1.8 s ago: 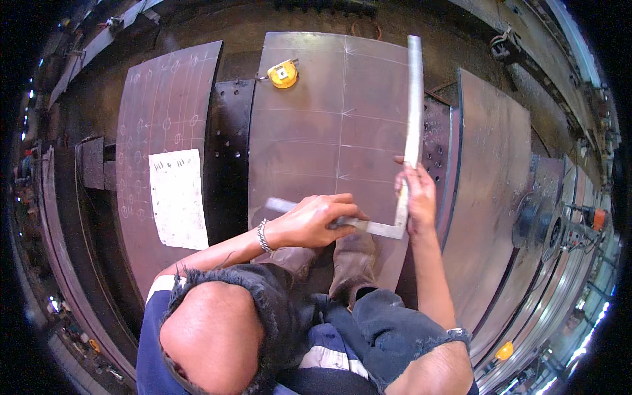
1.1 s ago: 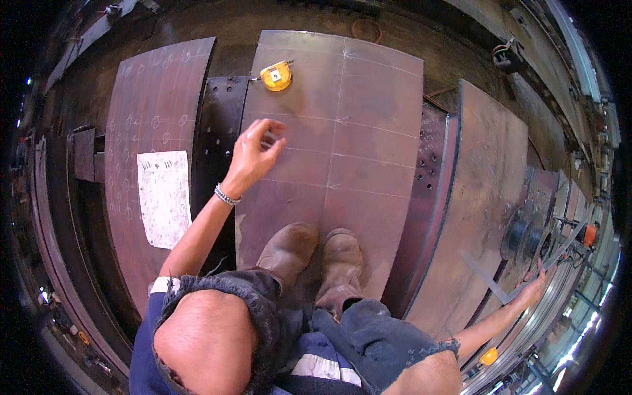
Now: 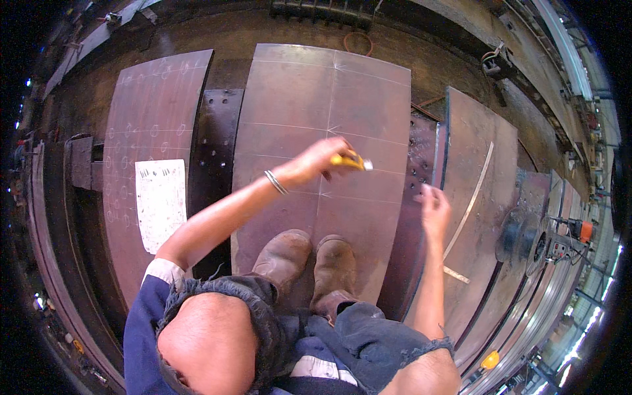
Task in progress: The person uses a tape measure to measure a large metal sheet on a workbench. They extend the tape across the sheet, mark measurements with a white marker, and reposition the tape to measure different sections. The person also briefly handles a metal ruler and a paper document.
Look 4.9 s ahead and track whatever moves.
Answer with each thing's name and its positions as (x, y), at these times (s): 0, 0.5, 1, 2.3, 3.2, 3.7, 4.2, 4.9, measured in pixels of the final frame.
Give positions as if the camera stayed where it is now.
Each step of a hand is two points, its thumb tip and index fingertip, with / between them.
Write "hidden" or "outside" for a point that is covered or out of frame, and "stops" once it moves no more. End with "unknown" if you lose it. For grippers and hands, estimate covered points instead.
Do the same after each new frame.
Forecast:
yellow tape measure: (346, 160) (326, 149) (319, 137) (229, 85) (221, 93) (325, 153) (359, 173) (428, 118)
small white chalk marker: (425, 187) (388, 157) (365, 136) hidden hidden hidden hidden (292, 176)
left hand: (348, 153)/(354, 158) (350, 153)/(335, 153) (335, 146)/(328, 127) (246, 87)/(233, 81) (245, 79)/(240, 86) (324, 139)/(329, 144) (338, 165)/(342, 169) (303, 154)/(308, 158)
right hand: (426, 187)/(424, 190) (388, 156)/(390, 161) (365, 137)/(364, 141) (411, 113)/(415, 121) (417, 95)/(420, 101) (313, 167)/(331, 121) (349, 181)/(353, 168) (426, 128)/(419, 105)

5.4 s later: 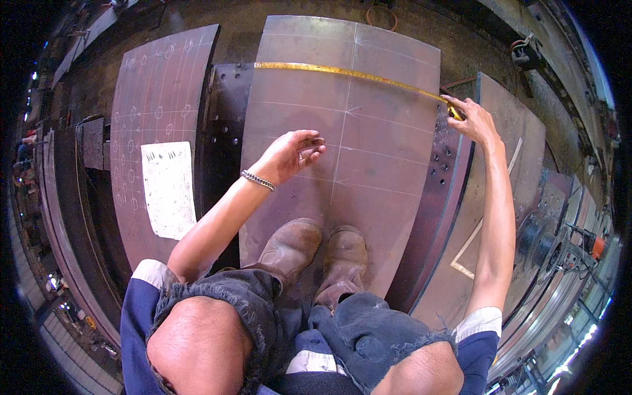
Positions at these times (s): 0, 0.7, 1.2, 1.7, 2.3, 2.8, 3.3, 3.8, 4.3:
yellow tape measure: (455, 112) (455, 113) (455, 114) (455, 114) (455, 114) (454, 113) (428, 148) (344, 198) (224, 176)
small white chalk marker: (301, 156) (298, 155) (298, 155) hidden hidden hidden hidden hidden (334, 218)
left hand: (312, 133)/(316, 137) (309, 130)/(315, 135) (308, 130)/(313, 135) (307, 130)/(312, 135) (304, 131)/(310, 135) (303, 131)/(310, 136) (313, 132)/(319, 136) (350, 227)/(349, 176) (247, 183)/(241, 156)

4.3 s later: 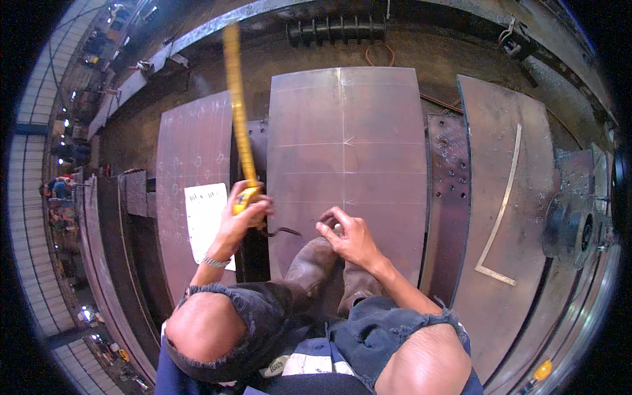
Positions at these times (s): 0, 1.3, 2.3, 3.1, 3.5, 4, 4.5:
yellow tape measure: (246, 199) (170, 292) (188, 279) (183, 256) (184, 260) (148, 235) (147, 238)
small white chalk marker: (338, 228) (342, 219) hidden (319, 173) (281, 247) (282, 253) (283, 256)
left hand: (263, 203)/(259, 185) (183, 292)/(181, 280) (204, 288)/(197, 273) (197, 262)/(194, 247) (197, 267)/(194, 248) (158, 231)/(158, 222) (155, 233)/(155, 221)
right hand: (319, 227)/(326, 220) (332, 219)/(334, 218) (370, 131)/(372, 123) (309, 174)/(305, 170) (273, 249)/(272, 248) (274, 261)/(271, 259) (275, 266)/(276, 261)

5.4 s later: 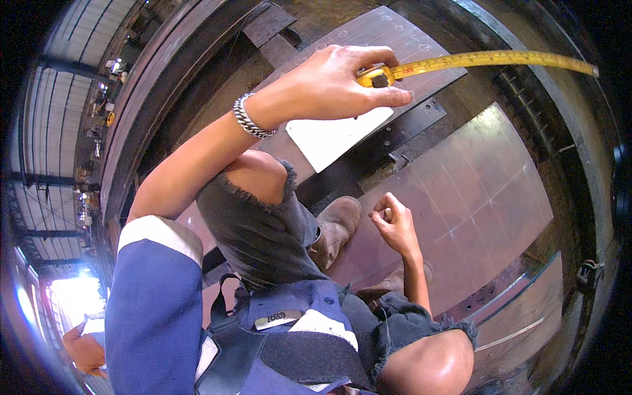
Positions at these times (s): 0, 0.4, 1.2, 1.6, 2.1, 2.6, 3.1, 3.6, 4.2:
yellow tape measure: (376, 78) (418, 90) (412, 51) (383, 48) (385, 51) (355, 42) (358, 50) stops
left hand: (404, 101)/(383, 75) (420, 116)/(421, 94) (417, 70)/(412, 55) (401, 55)/(382, 47) (398, 59)/(384, 50) (366, 52)/(355, 39) (372, 60)/(360, 49) stops
right hand: (374, 213)/(381, 211) (429, 184)/(432, 177) (407, 98)/(403, 92) (424, 97)/(419, 88) (422, 68)/(425, 63) (401, 74)/(401, 72) (409, 68)/(407, 74) (435, 124)/(443, 137) (432, 142)/(439, 145)

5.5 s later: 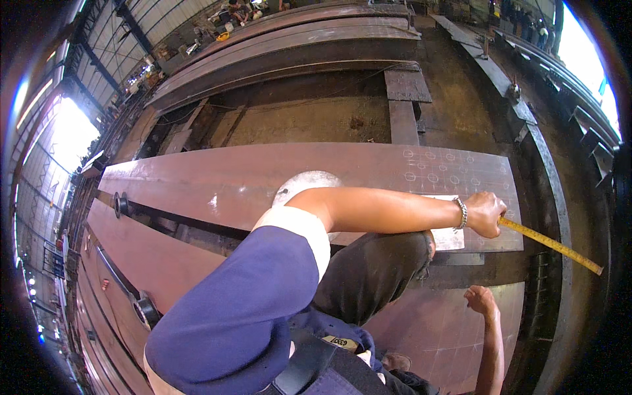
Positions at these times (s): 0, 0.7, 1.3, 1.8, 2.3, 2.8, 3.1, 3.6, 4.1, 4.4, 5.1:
yellow tape measure: (499, 219) (495, 213) (492, 213) (493, 213) (492, 212) (491, 212) (491, 212) (488, 214) (481, 208) (473, 185) (493, 189)
left hand: (492, 230)/(495, 217) (497, 229)/(498, 212) (495, 228)/(493, 208) (495, 228)/(493, 209) (495, 231)/(494, 204) (494, 230)/(494, 205) (494, 229)/(494, 203) (491, 233)/(491, 207) (490, 224)/(490, 202) (482, 201)/(482, 185) (497, 192)/(494, 176)
right hand: (465, 295)/(469, 296) (470, 295)/(472, 296) (468, 292)/(469, 294) (469, 292)/(469, 293) (469, 292)/(469, 293) (469, 291)/(470, 294) (469, 292)/(470, 293) (471, 294)/(470, 295) (463, 293)/(466, 294) (458, 269)/(457, 269) (442, 264)/(442, 260)

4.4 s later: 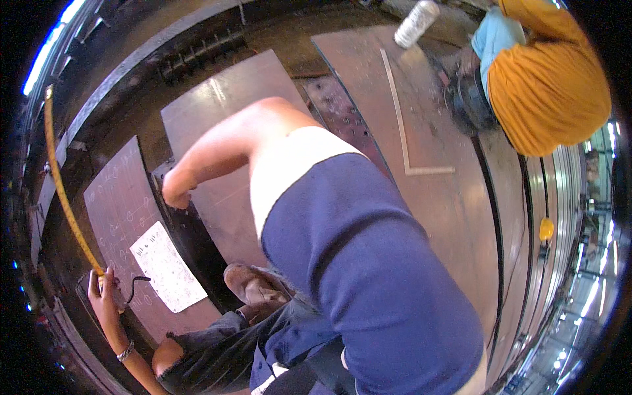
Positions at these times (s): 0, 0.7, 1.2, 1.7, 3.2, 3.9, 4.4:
yellow tape measure: (105, 281) (91, 267) (111, 266) (109, 267) (110, 273) stops
left hand: (107, 268)/(100, 263) (90, 272)/(85, 268) (120, 254)/(117, 260) (118, 255)/(116, 261) (121, 260)/(118, 265) (122, 259)/(116, 261) (123, 260)/(115, 260)
right hand: (184, 203)/(187, 201) (183, 244)/(182, 242) (192, 199)/(191, 195) (192, 197)/(191, 193) (196, 188)/(197, 183) stops

